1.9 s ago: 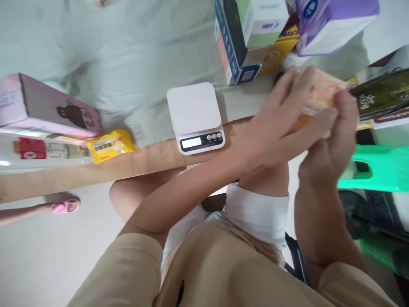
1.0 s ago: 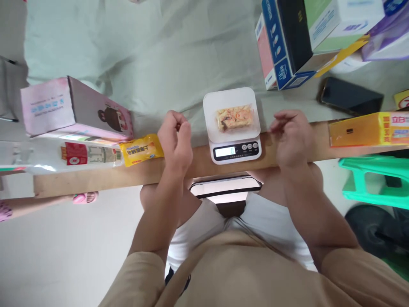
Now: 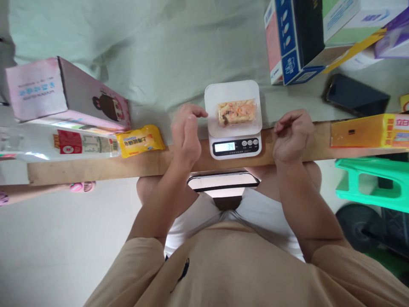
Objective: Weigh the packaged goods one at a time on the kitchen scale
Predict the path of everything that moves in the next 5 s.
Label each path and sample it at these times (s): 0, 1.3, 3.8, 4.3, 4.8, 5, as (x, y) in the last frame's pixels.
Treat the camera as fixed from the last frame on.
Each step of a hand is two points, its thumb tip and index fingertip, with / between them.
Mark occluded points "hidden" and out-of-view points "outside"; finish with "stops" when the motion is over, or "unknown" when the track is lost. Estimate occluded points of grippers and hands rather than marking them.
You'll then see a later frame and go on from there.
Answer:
clear-wrapped pastry snack: (236, 113) (148, 174) (144, 164) stops
orange soap multipack: (374, 132) (374, 132) (283, 101) (245, 94) (243, 97) (243, 97)
left hand: (195, 111)/(208, 120) (140, 192)/(142, 164) (259, 102)/(279, 93) (206, 97)/(225, 94) (195, 121)/(176, 148) (198, 124)/(179, 146)
right hand: (295, 119)/(279, 125) (159, 190)/(156, 165) (284, 150)/(304, 102) (265, 136)/(270, 96) (304, 116)/(292, 132) (301, 116)/(289, 132)

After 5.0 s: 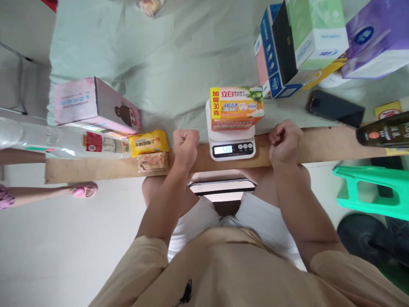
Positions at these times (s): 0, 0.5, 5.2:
dark pump bottle: (387, 132) (387, 132) (279, 65)
right hand: (286, 122)/(278, 136) (283, 124)/(277, 137) (294, 123)/(276, 94)

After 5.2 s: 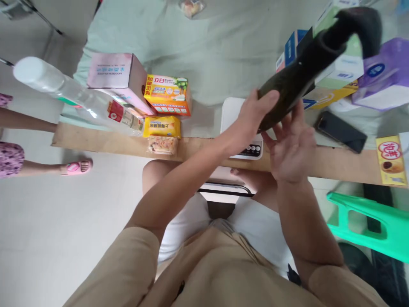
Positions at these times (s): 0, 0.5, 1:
dark pump bottle: (300, 77) (277, 82) (268, 85)
right hand: (309, 124)/(295, 99) (291, 121)/(282, 101) (308, 133)/(290, 139)

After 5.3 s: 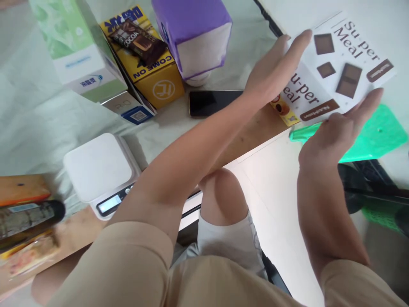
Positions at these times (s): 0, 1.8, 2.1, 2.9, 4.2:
white Super Meal box: (336, 70) (95, 158) (95, 158) (95, 158) outside
left hand: (298, 35)/(296, 50) (81, 237)/(73, 260) (88, 235)/(76, 258) (84, 231)/(77, 256) unknown
right hand: (330, 117)/(367, 80) (166, 175)/(168, 182) (165, 173)/(173, 181) (163, 178)/(169, 185) unknown

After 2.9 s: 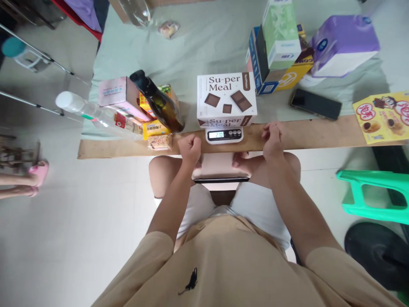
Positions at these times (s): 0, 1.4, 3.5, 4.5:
white Super Meal box: (226, 98) (191, 4) (160, 48) (160, 48)
light green and white box: (281, 32) (281, 32) (281, 32) (245, 33)
left hand: (197, 137)/(190, 147) outside (244, 81)/(249, 64) (252, 95)/(247, 56)
right hand: (271, 123)/(264, 132) (208, 22)/(207, 4) (299, 42)/(303, 34) (254, 90)/(260, 60)

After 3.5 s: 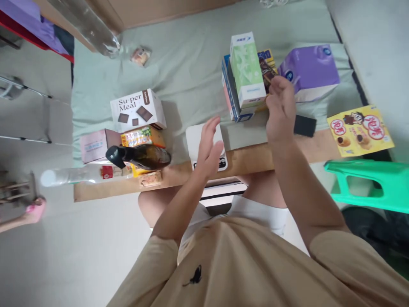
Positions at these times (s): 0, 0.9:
light green and white box: (247, 70) (212, 106)
left hand: (218, 141)/(222, 118) (224, 166)/(216, 123)
right hand: (266, 94)/(270, 81) (226, 159)/(230, 121)

